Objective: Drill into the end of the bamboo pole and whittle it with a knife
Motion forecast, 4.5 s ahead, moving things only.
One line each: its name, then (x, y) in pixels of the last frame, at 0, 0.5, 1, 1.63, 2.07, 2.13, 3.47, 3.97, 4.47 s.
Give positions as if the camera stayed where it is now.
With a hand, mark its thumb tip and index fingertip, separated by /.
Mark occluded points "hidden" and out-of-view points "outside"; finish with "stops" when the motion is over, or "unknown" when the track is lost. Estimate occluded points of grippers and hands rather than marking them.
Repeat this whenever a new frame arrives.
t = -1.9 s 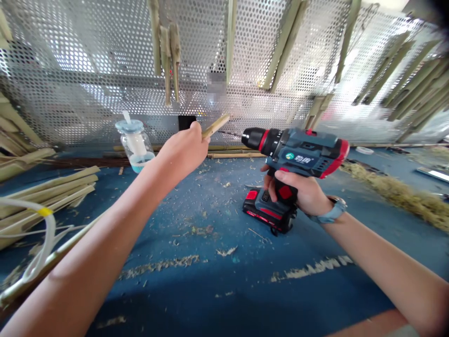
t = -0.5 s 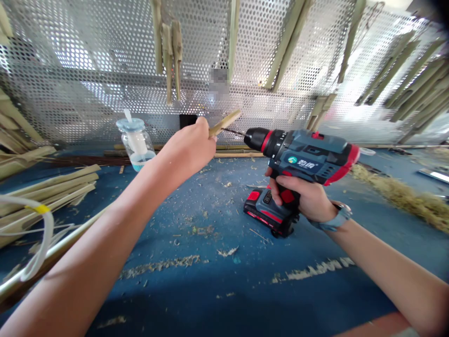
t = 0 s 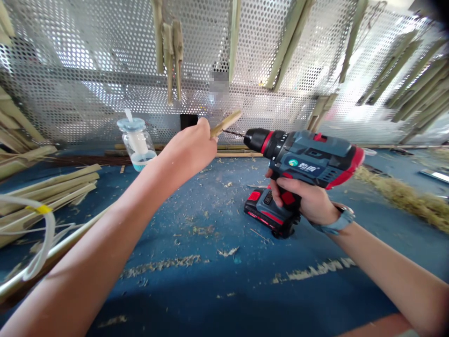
red and gray cordless drill: (307, 164) (306, 164) (307, 164) (302, 161) (302, 160) (302, 160) hidden hidden (396, 190)
bamboo pole: (222, 125) (225, 120) (224, 118) (224, 118) (226, 122) (226, 122) (214, 170) (216, 168) (193, 194)
left hand: (212, 139)/(207, 137) (213, 137)/(208, 131) (212, 137)/(207, 129) (210, 135)/(205, 130) (211, 140)/(207, 133) (211, 139)/(207, 132) (215, 180)/(210, 179) (216, 182)/(210, 179) (181, 212)/(177, 204)

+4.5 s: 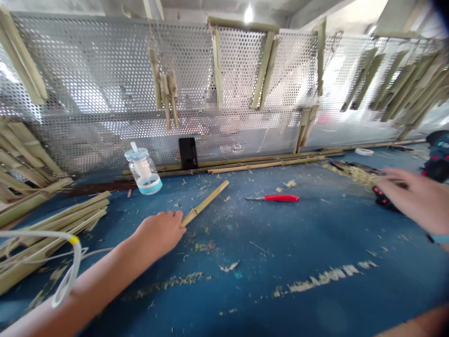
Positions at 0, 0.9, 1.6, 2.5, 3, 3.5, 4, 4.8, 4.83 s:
bamboo pole: (195, 212) (199, 231) (203, 230) (207, 232) stops
red-handled knife: (274, 198) (244, 209) (257, 195) (250, 208) (262, 196) (252, 210) (249, 220) (258, 200) (255, 205)
left hand: (184, 231)/(180, 223) (183, 240)/(185, 245) (185, 249)/(187, 247) (172, 262)/(188, 249) (179, 263)/(185, 254) (172, 267)/(188, 252) (175, 264)/(194, 252) stops
right hand: (364, 180)/(366, 177) (246, 211)/(253, 210) (260, 195)/(269, 202) (250, 209)/(256, 213) (258, 203)/(265, 209) (252, 211)/(257, 216) (250, 220)/(255, 224) (257, 205)/(264, 212) (255, 209)/(262, 215)

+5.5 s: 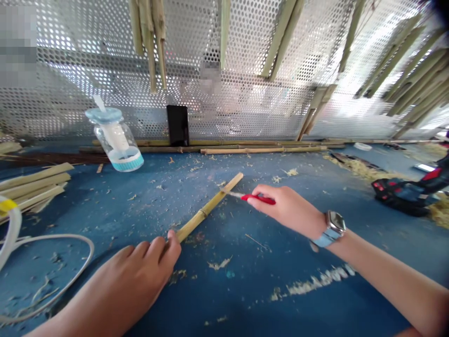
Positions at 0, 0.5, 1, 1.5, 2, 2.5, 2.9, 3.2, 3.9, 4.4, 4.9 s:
red-handled knife: (248, 198) (240, 210) (239, 211) (241, 209) (245, 203) (244, 207) (241, 213) (235, 218) (240, 211) (246, 197) (246, 202)
right hand: (246, 202)/(254, 210) (242, 209)/(249, 215) (240, 211)/(248, 219) (243, 206)/(249, 215) (246, 203)/(252, 210) (242, 211)/(247, 219) (239, 216)/(243, 222) (237, 220)/(241, 224) (243, 210)/(250, 217) (249, 197)/(255, 201) (247, 200)/(254, 206)

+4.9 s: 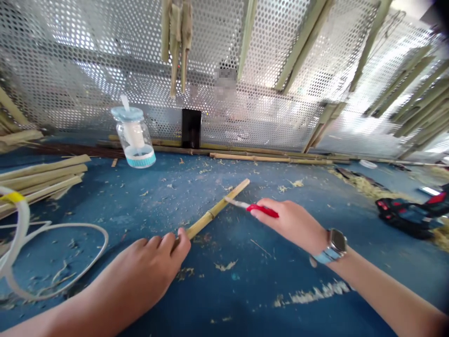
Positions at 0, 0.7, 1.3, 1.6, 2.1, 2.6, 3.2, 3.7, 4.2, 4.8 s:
red-handled knife: (252, 208) (251, 209) (264, 190) (263, 191) (262, 190) (262, 193) (256, 196) (257, 199) (263, 192) (264, 189)
left hand: (158, 251)/(185, 235) (154, 252)/(184, 237) (157, 249)/(184, 235) (156, 249)/(182, 235) (166, 243)/(178, 233) (159, 245)/(177, 236) (156, 249)/(177, 237) unknown
right hand: (253, 206)/(259, 213) (252, 203)/(258, 215) (260, 193)/(266, 205) (261, 193)/(267, 204) (259, 193)/(266, 205) (261, 192)/(267, 205) (256, 194)/(262, 208) (257, 197)/(262, 207) (262, 193)/(266, 206) (259, 193)/(266, 204)

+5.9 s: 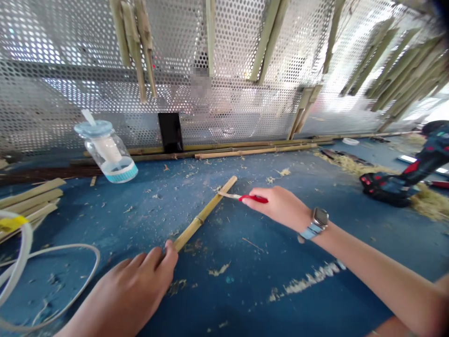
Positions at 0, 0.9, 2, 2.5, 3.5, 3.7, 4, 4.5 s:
red-handled knife: (243, 198) (246, 193) (243, 197) (252, 184) (253, 184) (247, 191) (248, 195) (256, 187)
left hand: (149, 267)/(170, 250) (150, 266)/(171, 252) (149, 265)/(172, 249) (143, 269)/(175, 248) (142, 269)/(174, 249) (154, 262)/(171, 250) (163, 262)/(172, 255) (165, 262)/(176, 250)
right hand: (245, 196)/(255, 205) (245, 193)/(254, 202) (244, 194)/(253, 203) (247, 189)/(258, 200) (250, 187)/(260, 197) (247, 191)/(257, 201) (247, 193)/(257, 202) (253, 187)/(263, 197)

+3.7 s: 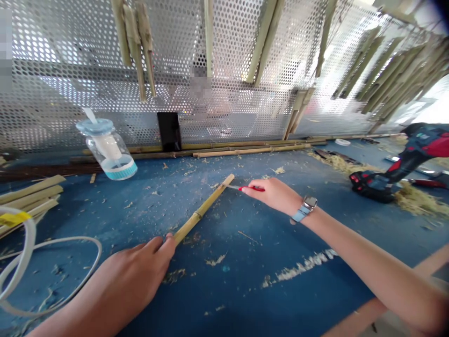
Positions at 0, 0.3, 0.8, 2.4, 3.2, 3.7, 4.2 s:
bamboo pole: (192, 222) (191, 224) (193, 222) (194, 224) (195, 224) (198, 228) (200, 233)
red-handled knife: (243, 188) (244, 191) (252, 184) (254, 183) (252, 182) (252, 181) (256, 184)
left hand: (155, 253)/(171, 244) (163, 253)/(171, 248) (166, 253)/(175, 243) (152, 261)/(174, 250) (150, 267)/(176, 252) unknown
right hand: (243, 188)/(253, 197) (244, 189)/(253, 199) (249, 184)/(259, 194) (250, 181)/(261, 193) (249, 182)/(261, 193) (252, 180)/(265, 190) (253, 183)/(261, 194)

